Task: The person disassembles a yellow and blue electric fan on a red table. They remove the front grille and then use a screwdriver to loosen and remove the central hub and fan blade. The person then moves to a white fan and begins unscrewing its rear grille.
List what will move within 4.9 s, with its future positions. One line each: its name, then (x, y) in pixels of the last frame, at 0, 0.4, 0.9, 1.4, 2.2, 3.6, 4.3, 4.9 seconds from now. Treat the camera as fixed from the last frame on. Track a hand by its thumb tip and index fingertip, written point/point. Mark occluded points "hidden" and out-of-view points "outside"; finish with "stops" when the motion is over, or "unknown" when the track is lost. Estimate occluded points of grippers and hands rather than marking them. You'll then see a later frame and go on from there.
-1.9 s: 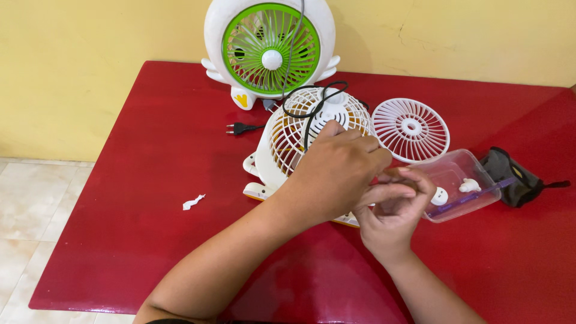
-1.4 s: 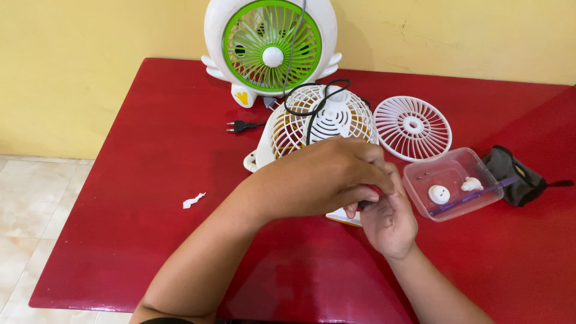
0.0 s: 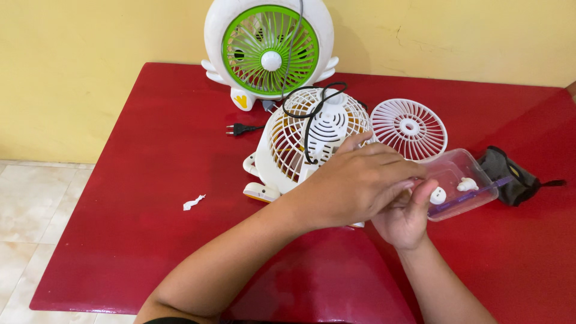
red and black screwdriver: hidden hidden hidden (382, 205) (375, 192) (369, 200) (379, 186) (375, 184)
left hand: (405, 193)/(421, 176) (416, 195)/(432, 186) (417, 194)/(425, 194) (404, 181)/(414, 181) (392, 216)/(387, 186) (381, 199)/(398, 188) (389, 199)/(400, 179) (402, 208)/(387, 172)
right hand: (436, 183)/(374, 161) (430, 202)/(374, 169) (420, 206)/(367, 165) (433, 190)/(366, 202) (403, 206)/(404, 152) (385, 201)/(369, 176) (385, 196)/(403, 165) (355, 201)/(398, 163)

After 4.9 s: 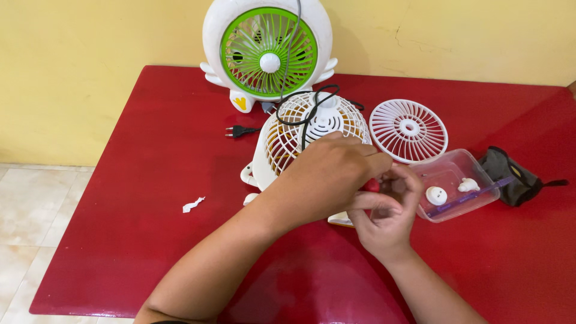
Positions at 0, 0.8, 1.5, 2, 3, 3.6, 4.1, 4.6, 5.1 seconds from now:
red and black screwdriver: (369, 187) (370, 189) (371, 207) (365, 195) (363, 191) (365, 193) (363, 204) (364, 186) (365, 190)
left hand: (394, 212)/(380, 175) (399, 204)/(376, 181) (361, 219)/(389, 207) (385, 210)/(381, 186) (380, 212)/(371, 190) (378, 213)/(385, 193) (368, 209)/(382, 202) (384, 204)/(374, 180) (377, 211)/(379, 190)
right hand: (350, 204)/(392, 166) (343, 211)/(369, 182) (391, 185)/(356, 191) (392, 205)/(383, 179) (352, 210)/(395, 181) (354, 211)/(382, 181) (374, 206)/(378, 175) (355, 204)/(389, 182) (353, 204)/(389, 182)

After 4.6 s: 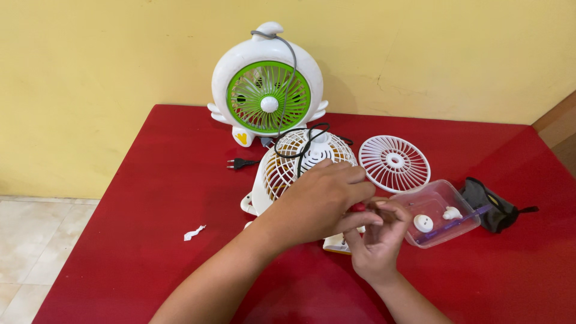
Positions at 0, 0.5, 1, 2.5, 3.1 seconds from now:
red and black screwdriver: (356, 210) (357, 214) (351, 234) (355, 225) (379, 214)
left hand: (374, 226)/(365, 204) (368, 232)/(370, 213) (368, 231)/(378, 220) (345, 193)/(346, 186) (334, 201)/(343, 171)
right hand: (349, 228)/(380, 206) (348, 228)/(380, 207) (366, 225)/(365, 203) (363, 233)/(357, 208) (421, 186)/(373, 203)

